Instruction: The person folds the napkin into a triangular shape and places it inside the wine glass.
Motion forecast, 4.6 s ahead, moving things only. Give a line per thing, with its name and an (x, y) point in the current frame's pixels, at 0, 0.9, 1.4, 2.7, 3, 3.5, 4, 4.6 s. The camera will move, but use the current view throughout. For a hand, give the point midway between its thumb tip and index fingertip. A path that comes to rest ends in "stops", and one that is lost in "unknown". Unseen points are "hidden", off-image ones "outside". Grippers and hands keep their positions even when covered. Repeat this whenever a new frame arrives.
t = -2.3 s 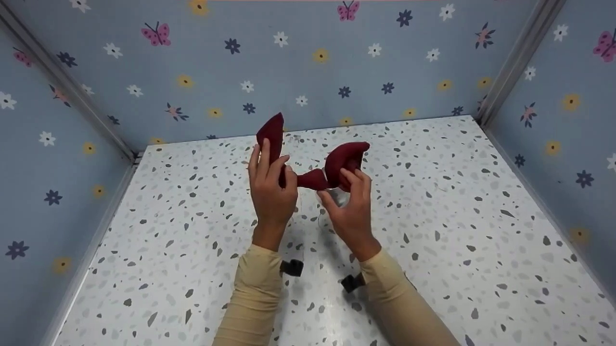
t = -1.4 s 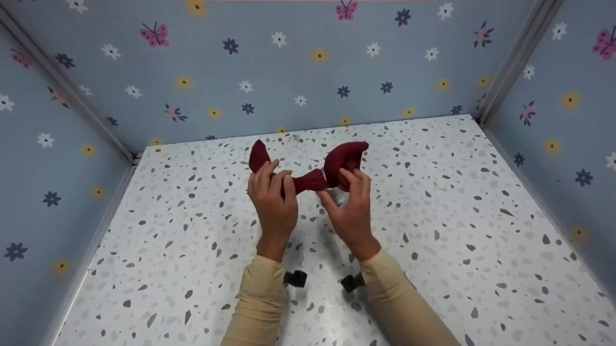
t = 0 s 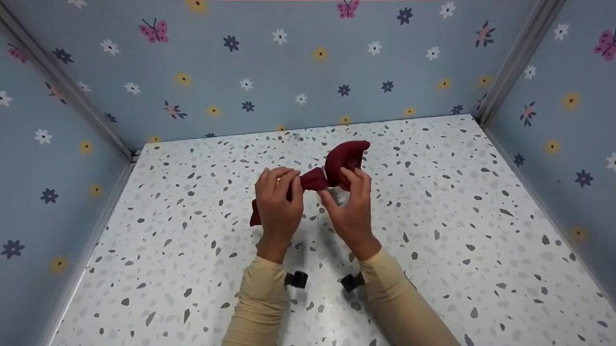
left hand: (292, 170) (299, 172) (299, 172) (294, 184) (295, 186) (304, 189) (311, 191) (312, 193)

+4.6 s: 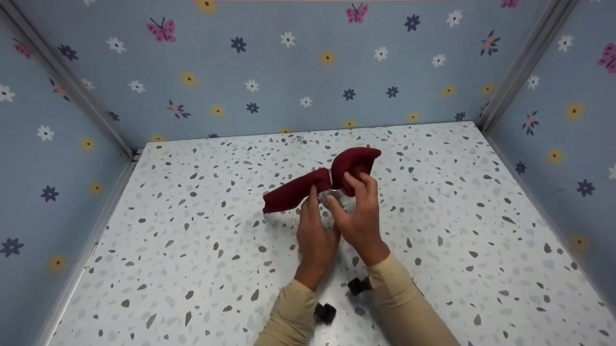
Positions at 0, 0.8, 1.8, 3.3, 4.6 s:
right hand: (330, 180) (330, 181) (334, 178) (339, 153) (359, 169)

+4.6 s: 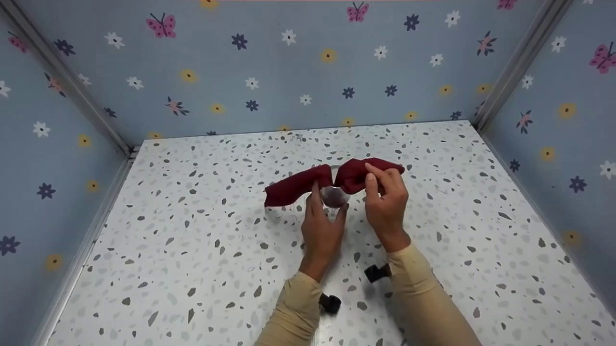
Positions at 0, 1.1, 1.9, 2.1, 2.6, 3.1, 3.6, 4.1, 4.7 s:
left hand: (324, 188) (324, 187) (325, 187) (324, 188) (318, 191) (302, 194) (296, 196) (294, 207) (296, 216)
right hand: (362, 166) (357, 167) (363, 171) (366, 171) (368, 178) (373, 184) (377, 187) (380, 192) (378, 199)

